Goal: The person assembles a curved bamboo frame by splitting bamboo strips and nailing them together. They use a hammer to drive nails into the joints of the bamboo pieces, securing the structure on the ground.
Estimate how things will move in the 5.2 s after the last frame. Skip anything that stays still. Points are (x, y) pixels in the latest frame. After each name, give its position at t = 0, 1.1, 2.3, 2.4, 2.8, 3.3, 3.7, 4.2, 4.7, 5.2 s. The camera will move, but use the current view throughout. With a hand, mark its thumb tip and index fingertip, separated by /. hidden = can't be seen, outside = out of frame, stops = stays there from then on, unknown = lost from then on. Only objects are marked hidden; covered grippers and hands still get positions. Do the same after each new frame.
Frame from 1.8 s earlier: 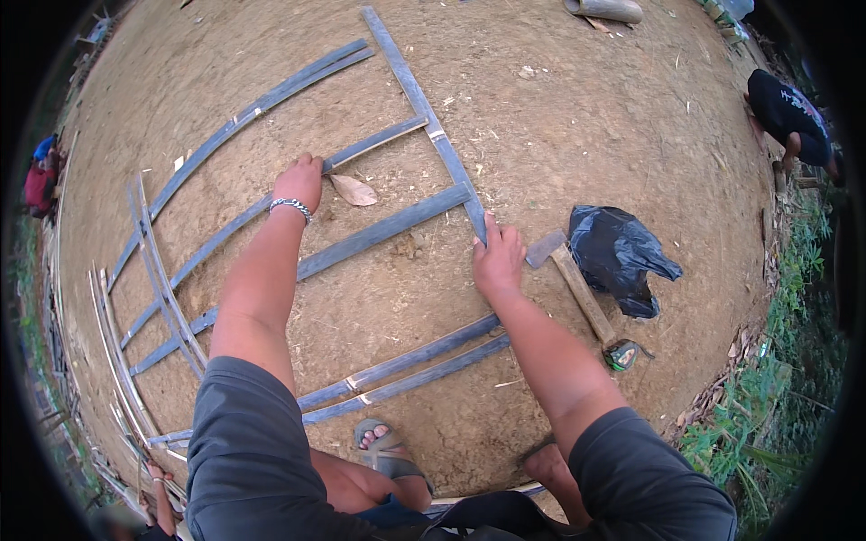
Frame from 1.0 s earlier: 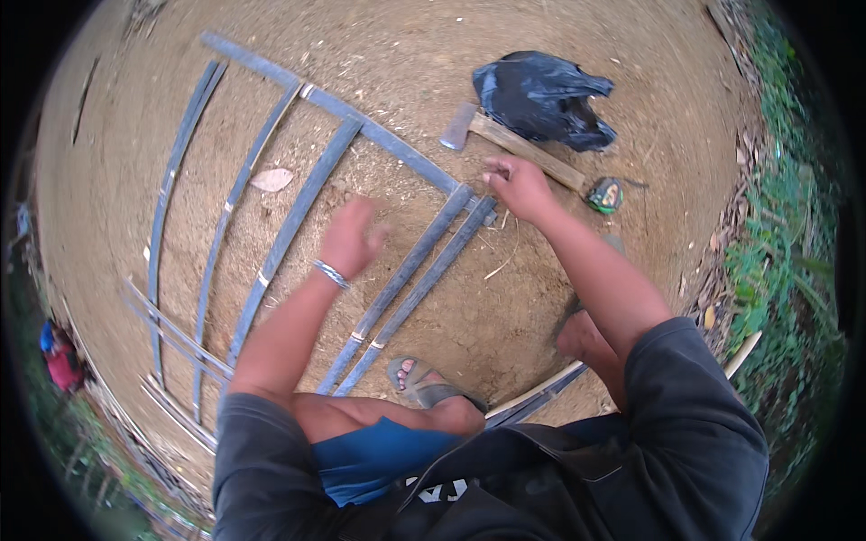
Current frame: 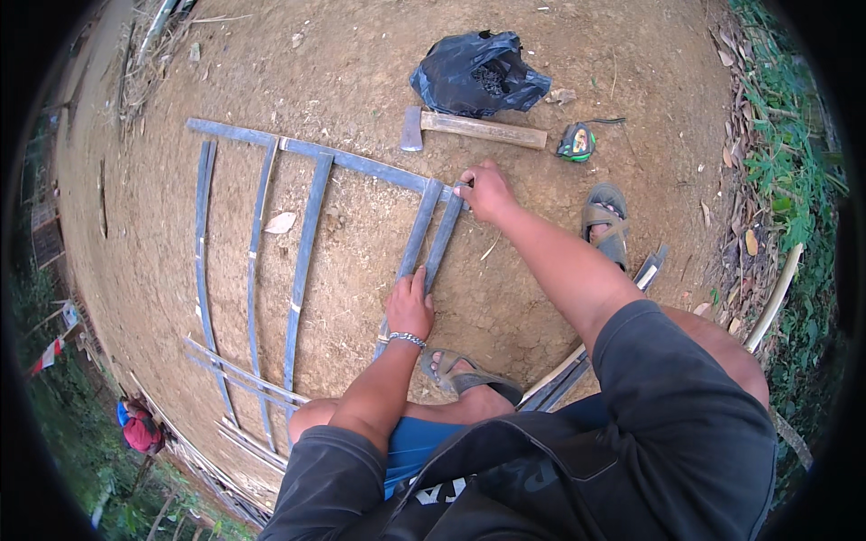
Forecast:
long dark bamboo strip: (425, 287) (427, 297) (455, 228) (460, 221) (412, 323) (406, 343) (406, 344) (444, 325) (439, 316) (396, 346)
left hand: (428, 298)/(420, 268) (430, 315)/(419, 285) (464, 236)/(445, 213) (467, 226)/(450, 210) (469, 220)/(455, 211) (471, 219)/(457, 211) (472, 222)/(455, 210) (430, 241)/(411, 222) (425, 245)/(409, 231) (451, 253)/(437, 238)
right hand: (458, 192)/(464, 185) (466, 189)/(473, 185) (480, 193)/(465, 184) (479, 192)/(463, 188) (479, 190)/(468, 190) (483, 193)/(471, 190) (482, 191)/(469, 188) (516, 206)/(504, 198) (504, 203)/(492, 192) (461, 168)/(444, 160)

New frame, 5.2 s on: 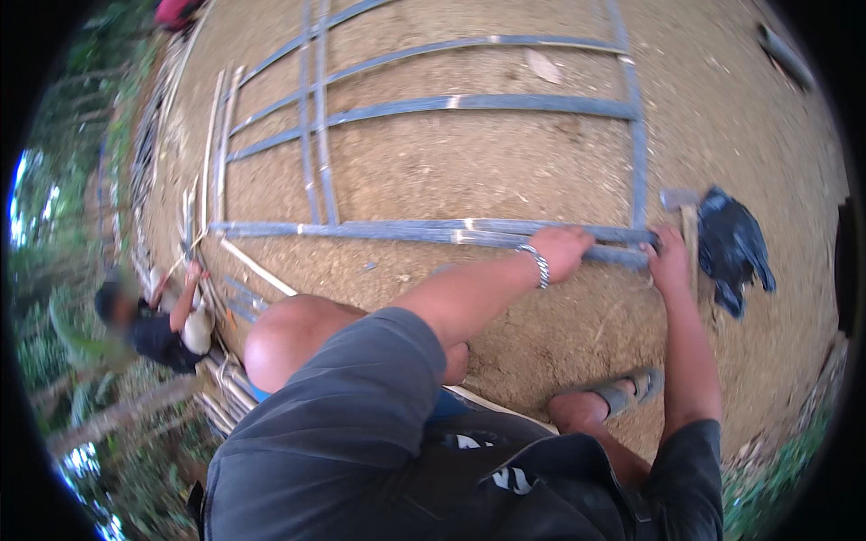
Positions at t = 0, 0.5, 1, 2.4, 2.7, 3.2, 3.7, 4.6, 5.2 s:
long dark bamboo strip: (460, 238) (447, 243) (437, 257) (471, 253) (474, 252) stops
left hand: (576, 263)/(582, 242) (532, 266)/(544, 243) (517, 268)/(532, 248) (579, 267)/(584, 249) (583, 266)/(591, 249) (584, 267)/(591, 251) (586, 268)/(592, 250) (614, 268)/(622, 251) (613, 270)/(621, 256)
right hand: (647, 246)/(650, 228) (605, 277)/(606, 249) (605, 271)/(604, 247) (632, 261)/(634, 261) stops

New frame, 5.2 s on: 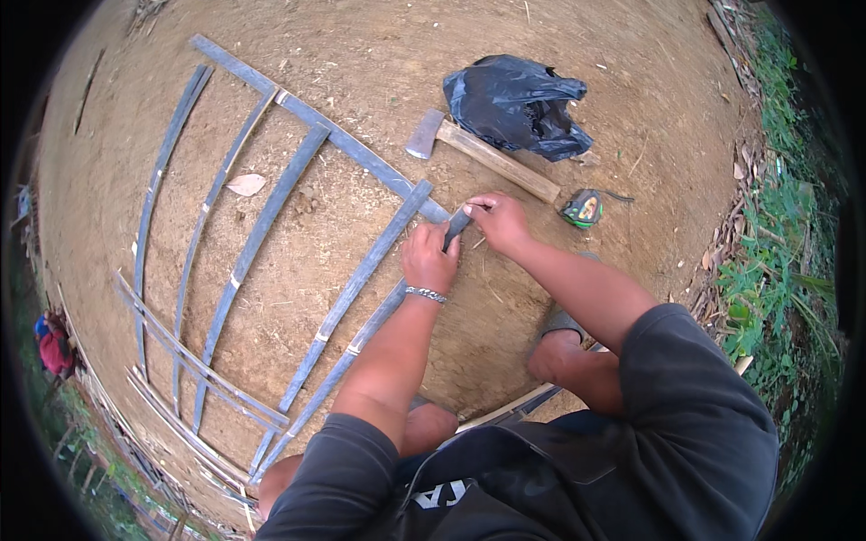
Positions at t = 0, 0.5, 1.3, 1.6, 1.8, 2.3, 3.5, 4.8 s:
long dark bamboo strip: (353, 349) (354, 344) (378, 313) (372, 320) (361, 334) (353, 339) stops
green and black tape measure: (583, 208) (583, 208) (583, 208) (577, 213) (576, 217) (472, 243) (499, 204) (497, 188)
right hand: (467, 208)/(469, 207) (466, 211)/(467, 209) (478, 244)/(478, 221) (575, 236)/(569, 201) (584, 241)/(568, 204) (480, 267)/(470, 233) (497, 212)/(486, 205) (496, 190)/(493, 190)

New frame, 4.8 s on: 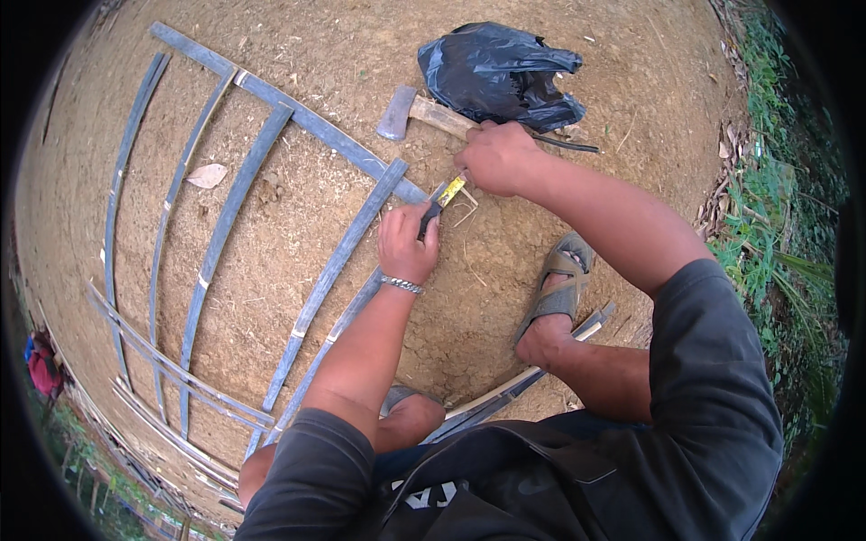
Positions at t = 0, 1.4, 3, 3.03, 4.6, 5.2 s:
left hand: (435, 220)/(427, 205) (431, 222)/(419, 206) (428, 224)/(414, 211) (428, 224)/(414, 210) (429, 223)/(415, 209) (411, 222)/(404, 206)

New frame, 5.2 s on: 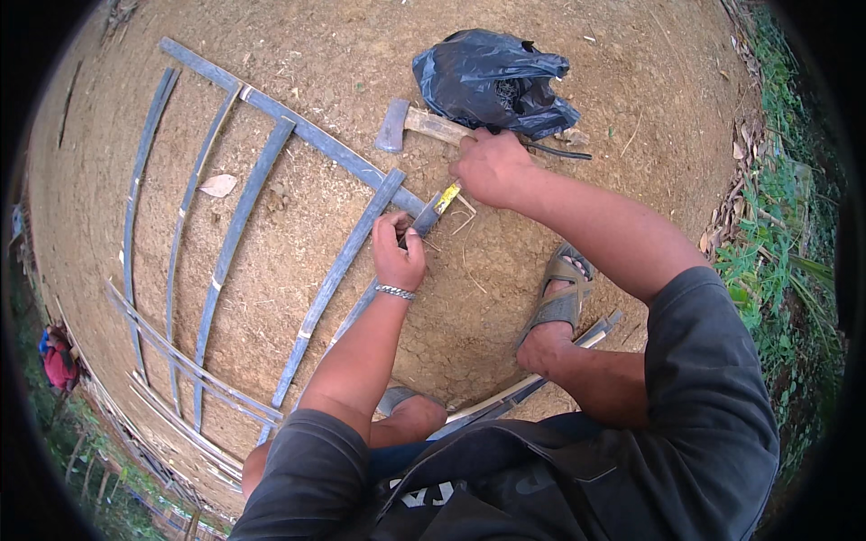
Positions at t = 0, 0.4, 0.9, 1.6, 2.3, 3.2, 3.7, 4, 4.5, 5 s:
long dark bamboo strip: (337, 338) (337, 338) (334, 340) (335, 339) (338, 332) (376, 285) (417, 228) (415, 234) (426, 223) (422, 221)
green and black tape measure: (471, 173) (471, 174) (469, 173) (474, 181) (534, 203) (550, 211) stops
left hand: (412, 230)/(404, 214) (401, 233)/(403, 217) (401, 233)/(404, 218) (435, 229)/(418, 218) (435, 230)/(418, 220) (423, 234)/(409, 208) (407, 232)/(405, 213) (403, 227)/(402, 214) (414, 227)/(411, 212) (407, 231)/(408, 216)
right hand: (471, 180)/(467, 176) (472, 181)/(468, 177) (473, 177)/(469, 177) (471, 188)/(469, 180) (521, 216)/(523, 208) (436, 221)/(462, 187) (424, 216)/(452, 186) (424, 214)/(452, 184) (419, 317)/(395, 305) (547, 129)/(540, 121)

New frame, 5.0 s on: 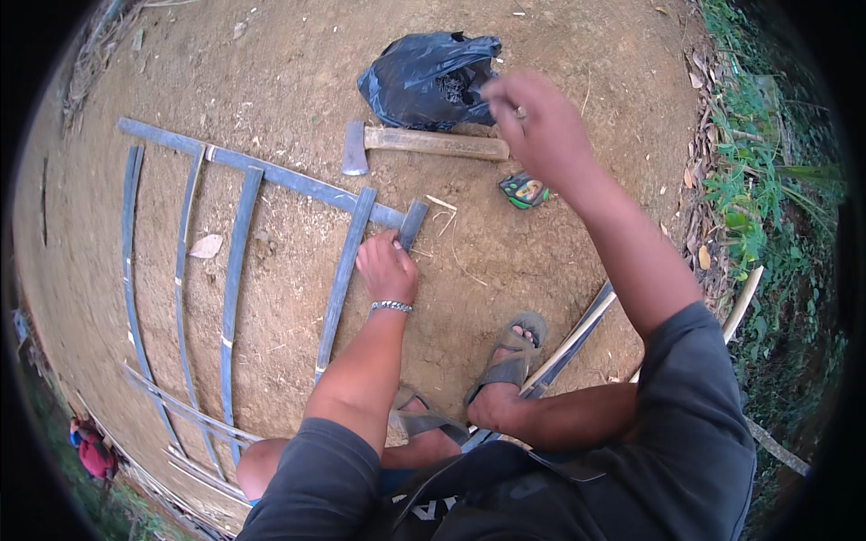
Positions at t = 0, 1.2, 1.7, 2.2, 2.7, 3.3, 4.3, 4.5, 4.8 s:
wooden-handled hatchet: (424, 142) (424, 142) (424, 142) (424, 142) (424, 142) (424, 142) (424, 140) (424, 143) (411, 154)
left hand: (395, 245)/(393, 231) (399, 242)/(394, 231) (408, 247)/(404, 238) (409, 245)/(404, 242) (405, 243)/(401, 233) (407, 245)/(400, 235) (413, 248)/(407, 227) stops
right hand: (497, 110)/(489, 103) (479, 71)/(480, 60) (415, 244)/(410, 239) (419, 246)/(418, 240) (413, 234)/(414, 231) (415, 232)/(417, 229) (463, 161)/(450, 130) (460, 160)/(448, 128) (457, 184)/(455, 149)

